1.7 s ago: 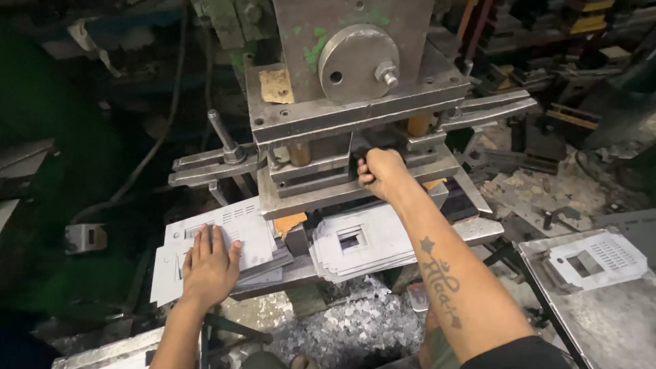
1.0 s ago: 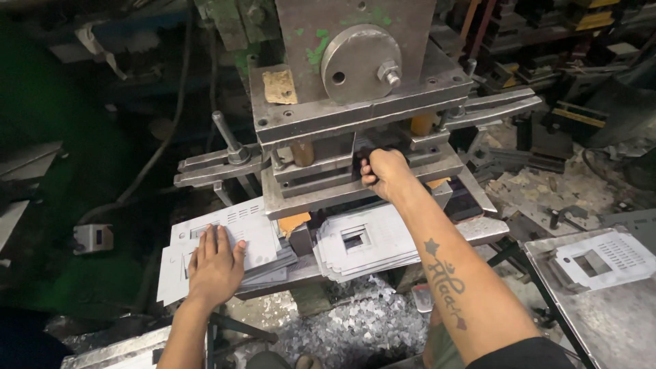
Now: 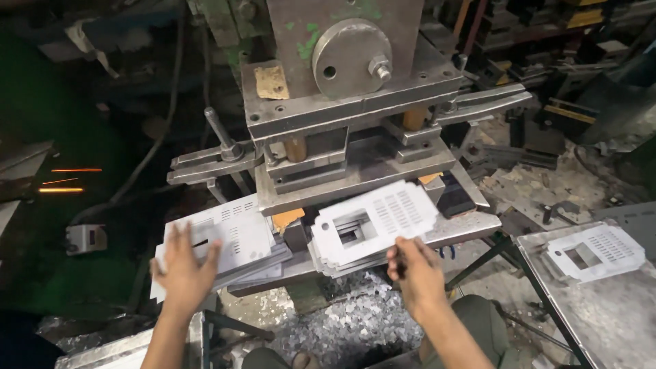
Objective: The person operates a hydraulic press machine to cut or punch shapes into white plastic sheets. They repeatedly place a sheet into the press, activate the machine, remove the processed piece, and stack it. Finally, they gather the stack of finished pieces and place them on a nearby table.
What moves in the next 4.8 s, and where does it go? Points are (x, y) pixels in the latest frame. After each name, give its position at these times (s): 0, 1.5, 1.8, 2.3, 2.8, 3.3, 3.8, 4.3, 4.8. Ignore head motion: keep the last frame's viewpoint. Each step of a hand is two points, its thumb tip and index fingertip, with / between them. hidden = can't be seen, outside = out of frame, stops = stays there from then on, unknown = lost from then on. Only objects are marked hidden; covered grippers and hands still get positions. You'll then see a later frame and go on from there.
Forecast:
white slotted sheet: (217, 236) (368, 135) (366, 135) (369, 138) (368, 137) (367, 137) (364, 143) (377, 226) (367, 231)
white slotted sheet: hidden (215, 249) (218, 233) (221, 232) (219, 231) (219, 231) (220, 233) (213, 251) (269, 230)
left hand: (218, 246)/(186, 225) (284, 212)/(297, 212) (215, 222)/(222, 220) (216, 233)/(218, 231) (218, 234)/(218, 231) (219, 235)/(217, 230) (219, 234)/(214, 229) (157, 301)/(165, 300) (204, 287)/(215, 285)
right hand: (400, 240)/(398, 244) (362, 152)/(357, 153) (373, 152)/(368, 144) (369, 156)/(364, 150) (367, 156)/(361, 150) (367, 157)/(361, 149) (366, 149)/(363, 142) (408, 246)/(405, 252) (378, 265)/(371, 277)

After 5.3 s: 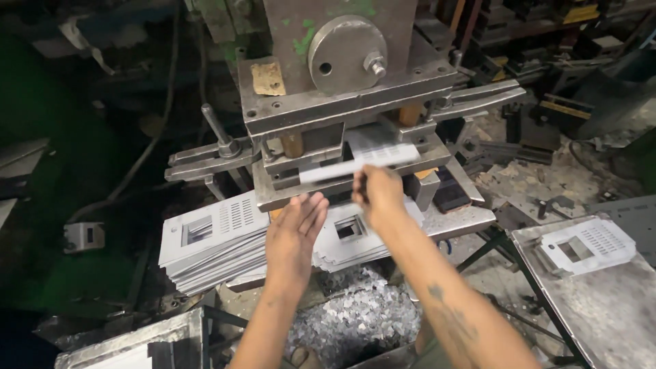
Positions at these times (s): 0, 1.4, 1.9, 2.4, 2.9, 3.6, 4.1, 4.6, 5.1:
white slotted sheet: (359, 162) (361, 126) (363, 128) (360, 133) (359, 137) (360, 215) stops
white slotted sheet: (214, 224) (214, 224) (214, 224) (214, 224) (214, 224) (192, 228) (298, 239) (356, 151) (363, 131)
left hand: (293, 202)/(309, 196) (230, 240)/(203, 227) (229, 240)/(205, 229) (229, 239)/(204, 227) (227, 241)/(203, 228) (192, 253)/(184, 246) (302, 280)/(294, 266) (265, 249)/(225, 210) (267, 253)/(225, 214)
right hand: (366, 167)/(362, 173) (360, 146)/(354, 142) (359, 146)/(355, 145) (358, 144)/(355, 142) (366, 149)/(365, 152) (385, 245)/(382, 260) (315, 265)/(308, 264) (375, 153)/(371, 156) (359, 147)/(352, 150)

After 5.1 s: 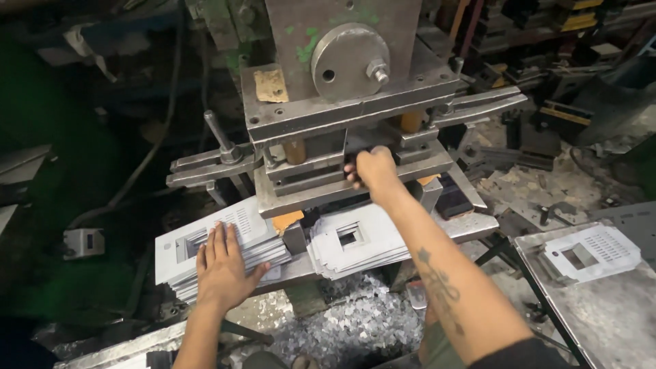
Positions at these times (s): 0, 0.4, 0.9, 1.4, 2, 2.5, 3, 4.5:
white slotted sheet: (366, 141) (366, 140) (368, 141) (368, 140) (367, 142) (362, 149) (354, 170) (361, 232)
white slotted sheet: (210, 237) (210, 237) (210, 237) (210, 237) (210, 237) (210, 237) (210, 237) (256, 230)
left hand: (268, 264)/(225, 224) (268, 263)/(223, 222) (270, 263)/(225, 224) (270, 262)/(225, 223) (268, 264)/(224, 223) (269, 264)/(223, 223) (265, 264)/(221, 224) (233, 294)/(239, 280)
right hand: (361, 158)/(354, 160) (368, 154)/(361, 148) (364, 158)/(359, 152) (362, 157)/(358, 152) (362, 155)/(358, 153) (362, 157)/(357, 151) (373, 182)/(370, 192) (346, 260)/(334, 257)

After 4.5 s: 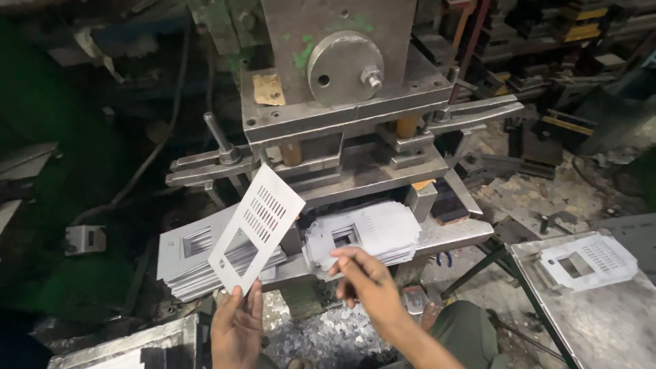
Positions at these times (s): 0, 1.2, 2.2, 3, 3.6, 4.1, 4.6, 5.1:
white slotted sheet: (256, 230) (366, 182) (365, 147) (364, 147) (361, 146) (371, 228) (359, 234) (359, 234)
white slotted sheet: (204, 241) (204, 241) (204, 241) (204, 241) (204, 241) (204, 241) (147, 254) (355, 172)
left hand: (232, 292)/(238, 279) (302, 206)/(314, 211) (277, 255)/(238, 221) (276, 254)/(237, 221) (273, 255)/(234, 221) (219, 230)/(191, 217) (72, 285)/(87, 284) (290, 185)/(309, 187)
right hand: (343, 261)/(331, 258) (379, 195)/(374, 197) (357, 160)/(354, 159) (357, 159)/(353, 158) (360, 156)/(359, 156) (393, 248)/(390, 251) (387, 257)/(381, 271) (358, 177)/(350, 178)

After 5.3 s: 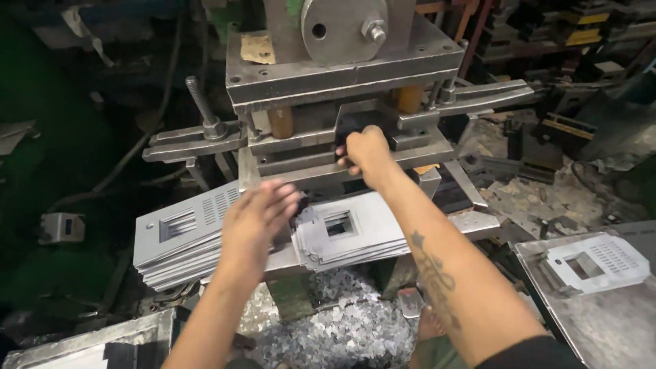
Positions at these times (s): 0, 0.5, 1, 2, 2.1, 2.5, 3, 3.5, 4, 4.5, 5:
white slotted sheet: (359, 124) (362, 126) (361, 128) (358, 134) (355, 129) (367, 224) (354, 224) stops
white slotted sheet: (195, 220) (195, 220) (195, 220) (195, 220) (195, 220) (203, 222) (196, 226) (288, 238) (355, 148) (361, 121) (362, 122)
left hand: (266, 185)/(282, 184) (225, 219)/(204, 202) (224, 220)/(203, 203) (221, 218)/(199, 202) (222, 218)/(199, 202) (210, 245)/(195, 213) (179, 245)/(170, 219) (292, 281)/(291, 244) (228, 198)/(205, 184) (245, 237)/(208, 205) (247, 237)/(210, 204)
right hand: (352, 142)/(345, 145) (360, 146)/(352, 142) (360, 148)/(351, 147) (355, 138)/(351, 137) (354, 134)/(356, 142) (396, 241)/(395, 247) (368, 270)/(364, 289) (322, 263)/(309, 256) (379, 161)/(375, 163) (354, 144)/(351, 142) (361, 147)/(356, 139)

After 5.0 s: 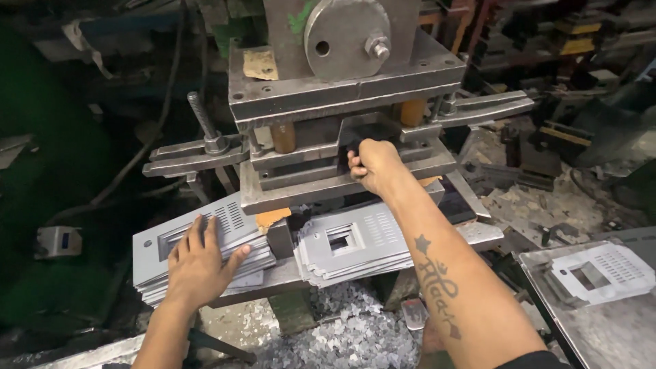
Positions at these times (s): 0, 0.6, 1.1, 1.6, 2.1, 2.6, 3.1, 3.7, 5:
white slotted sheet: (362, 133) (360, 135) (354, 136) (363, 211) (354, 234) stops
white slotted sheet: (191, 236) (191, 236) (191, 236) (191, 236) (185, 260) (353, 227) (360, 145) (359, 133) (358, 135)
left hand: (246, 250)/(208, 217) (245, 249)/(207, 217) (245, 247)/(206, 216) (239, 257)/(208, 223) (172, 288)/(199, 242) (295, 297)/(269, 229) (242, 283)/(205, 219) (244, 285)/(202, 223) (241, 273)/(203, 222)
right hand: (361, 157)/(356, 149) (361, 157)/(354, 149) (358, 149)/(350, 143) (394, 233)/(387, 235) (352, 276)/(343, 282) (395, 237)/(388, 226) (367, 176)/(361, 177) (366, 151)/(356, 145) (357, 146)/(350, 141)

